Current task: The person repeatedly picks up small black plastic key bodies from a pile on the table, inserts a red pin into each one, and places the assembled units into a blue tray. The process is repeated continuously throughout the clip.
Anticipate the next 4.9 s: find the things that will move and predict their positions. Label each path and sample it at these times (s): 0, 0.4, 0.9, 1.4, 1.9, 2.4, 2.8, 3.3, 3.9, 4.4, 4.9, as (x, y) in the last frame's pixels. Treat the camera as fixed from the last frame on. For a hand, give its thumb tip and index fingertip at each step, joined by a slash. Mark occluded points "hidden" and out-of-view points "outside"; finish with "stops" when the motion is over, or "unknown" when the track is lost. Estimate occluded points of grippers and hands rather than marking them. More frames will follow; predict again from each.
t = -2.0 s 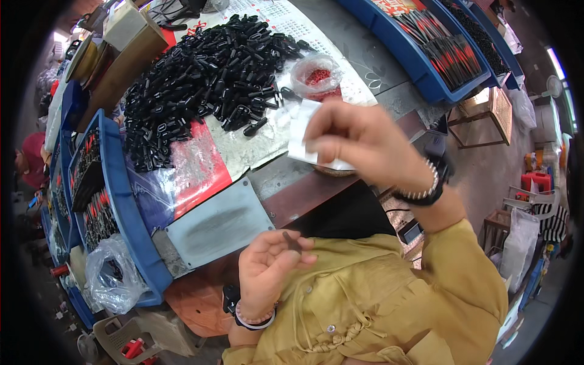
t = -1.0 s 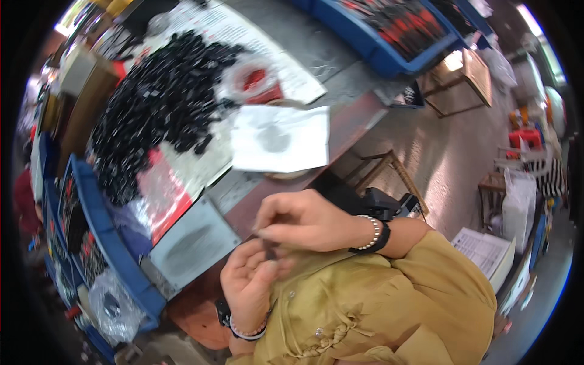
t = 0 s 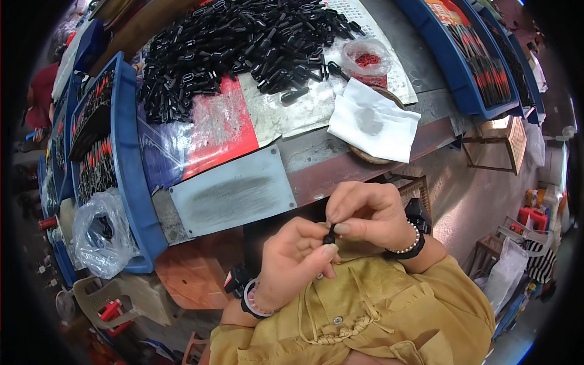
black plastic key body: (330, 235) (329, 229) (324, 226) (321, 222) (318, 225) (311, 220) (290, 225) hidden hidden hidden hidden
small red ring: hidden (328, 220) (323, 216) (322, 214) (319, 228) (311, 223) hidden hidden hidden hidden hidden
left hand: (326, 246)/(322, 235) (332, 244)/(323, 218) (322, 240)/(313, 210) (317, 236)/(304, 207) (318, 241)/(302, 217) (305, 235)/(298, 217) (276, 235)/(274, 220) (87, 241)/(82, 240) (180, 117)/(176, 104) (187, 122)/(180, 114) (181, 137)/(168, 139)
right hand: (338, 227)/(336, 220) (335, 228)/(334, 223) (332, 225)/(333, 214) (333, 217)/(333, 210) (335, 230)/(329, 222) (331, 226)/(320, 221) (328, 216)/(313, 215) (343, 198)/(333, 197) (365, 203)/(353, 201) (356, 211)/(346, 209) (337, 229)/(332, 225)

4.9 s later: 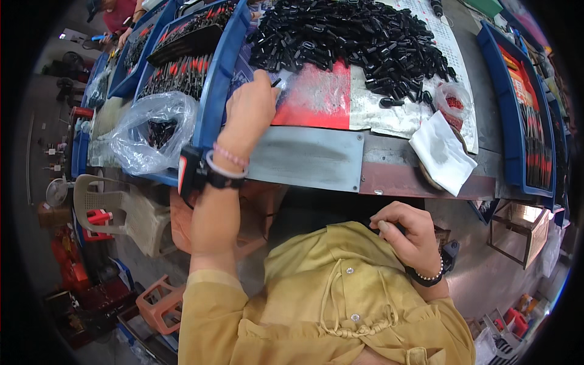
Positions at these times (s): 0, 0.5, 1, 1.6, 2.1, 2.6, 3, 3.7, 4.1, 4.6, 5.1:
black plastic key body: (275, 83) (347, 177) (355, 184) (356, 196) (353, 197) (366, 197) (372, 202) (376, 216) (371, 211) stops
left hand: (276, 89)/(263, 85) (344, 187)/(352, 172) (353, 194)/(364, 183) (354, 204)/(363, 196) (351, 206)/(360, 197) (364, 208)/(374, 198) (371, 215)/(379, 202) (371, 228)/(376, 220) (365, 222)/(367, 212) (369, 228)/(370, 195) (365, 227)/(360, 205)
right hand: (382, 225)/(379, 221) (425, 192)/(417, 186) (468, 152)/(466, 145) (453, 109)/(452, 105) (463, 104)/(464, 103) (461, 98)/(459, 96) (456, 121)/(453, 118) (388, 199)/(381, 198) (384, 207)/(378, 200) (379, 212)/(387, 203) (373, 224)/(383, 214)

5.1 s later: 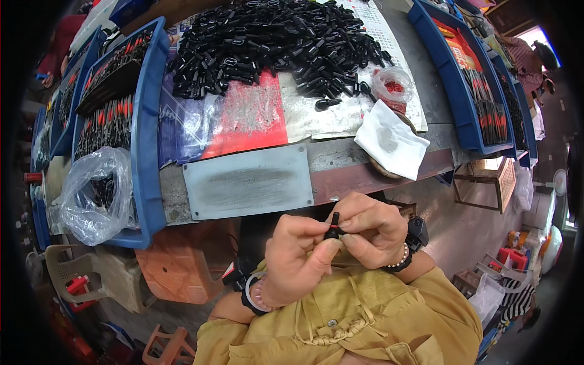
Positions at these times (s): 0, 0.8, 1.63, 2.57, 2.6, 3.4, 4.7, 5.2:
black plastic key body: (334, 227) (331, 221) (319, 220) hidden hidden hidden hidden hidden
small red ring: (334, 227) (331, 222) (319, 220) hidden hidden hidden hidden hidden
left hand: (332, 242)/(319, 221) (325, 240)/(318, 217) (304, 232)/(307, 215) (86, 198)/(73, 190) (89, 195)/(75, 187) (257, 107)/(255, 96) (327, 231)/(329, 213) (328, 230)/(329, 212)
right hand: (338, 236)/(346, 225) (349, 222)/(344, 215) (334, 206)/(324, 199) (321, 204)/(312, 211) (321, 204)/(312, 211) (352, 211)/(344, 211) (398, 93)/(394, 87) (397, 88)/(400, 87)

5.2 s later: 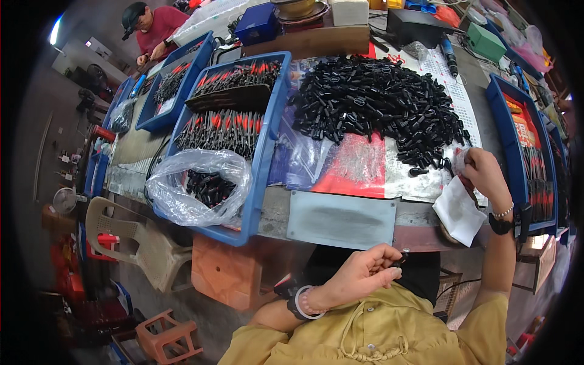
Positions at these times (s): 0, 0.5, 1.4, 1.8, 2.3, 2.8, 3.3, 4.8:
left hand: (396, 272)/(399, 259) (396, 263)/(404, 250) (406, 268)/(408, 259) (403, 271)/(407, 247) (398, 267)/(401, 237) (396, 270)/(397, 250) (401, 270)/(405, 252) (392, 262)/(395, 234)
right hand: (469, 165)/(472, 164) (457, 204)/(457, 202) (419, 253)/(415, 249) (415, 252)/(413, 246) (410, 247)/(416, 239) (405, 256)/(415, 248) (419, 247)/(418, 241) (405, 246)/(410, 237)

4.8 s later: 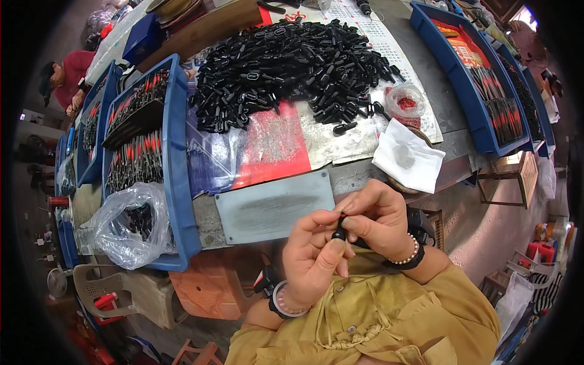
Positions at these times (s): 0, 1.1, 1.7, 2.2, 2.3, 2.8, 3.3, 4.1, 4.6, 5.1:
black plastic key body: (339, 229) (341, 229) (355, 233) (343, 227) (345, 227) (346, 230) (349, 229) (344, 226) (346, 233) (236, 248)
small red ring: hidden hidden hidden hidden (347, 216) (349, 221) (350, 222) (344, 227) (346, 232) hidden
left hand: (336, 245)/(330, 211) (340, 239)/(326, 214) (351, 247)/(345, 211) (346, 240)/(335, 210) (347, 242)/(336, 212) (348, 243)/(335, 218) (350, 246)/(337, 218) (339, 242)/(331, 220) (344, 245)/(329, 220) (247, 249)/(216, 231)
right hand: (347, 222)/(349, 210) (346, 215)/(344, 206) (354, 222)/(356, 208) (346, 223)/(353, 212) (346, 224)/(353, 214) (346, 227)/(358, 220) (353, 230)/(357, 221) (361, 221)/(352, 216) (352, 218)/(345, 218) (360, 209)/(350, 212)

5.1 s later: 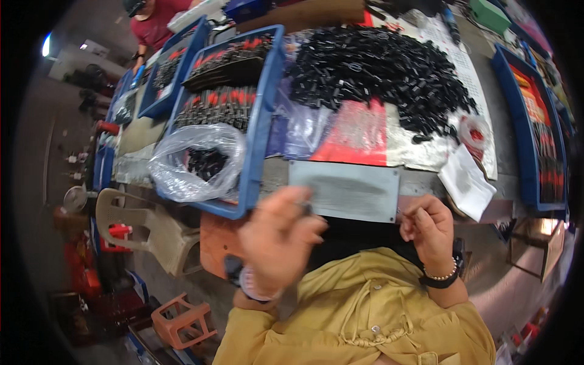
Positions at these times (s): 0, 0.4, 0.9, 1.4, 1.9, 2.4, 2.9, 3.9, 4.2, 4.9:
black plastic key body: hidden hidden hidden hidden hidden (370, 142) (410, 226) (395, 230) (396, 225) (406, 230)
left hand: (314, 213)/(293, 187) (190, 154)/(182, 145) outside/(462, 339) (383, 110)/(383, 98) (357, 96)/(352, 81) (366, 143)/(367, 128) (408, 229)/(406, 209) (387, 237)/(395, 225) (388, 232)/(398, 220) (400, 239)/(399, 224)
right hand: (419, 210)/(409, 211) (412, 219)/(406, 222) (427, 231)/(420, 235) (430, 225)/(423, 227) (424, 230)/(419, 231) (419, 230)/(415, 225) (423, 228)/(421, 219) (477, 139)/(477, 139) (480, 127)/(480, 121) (421, 212)/(414, 211)

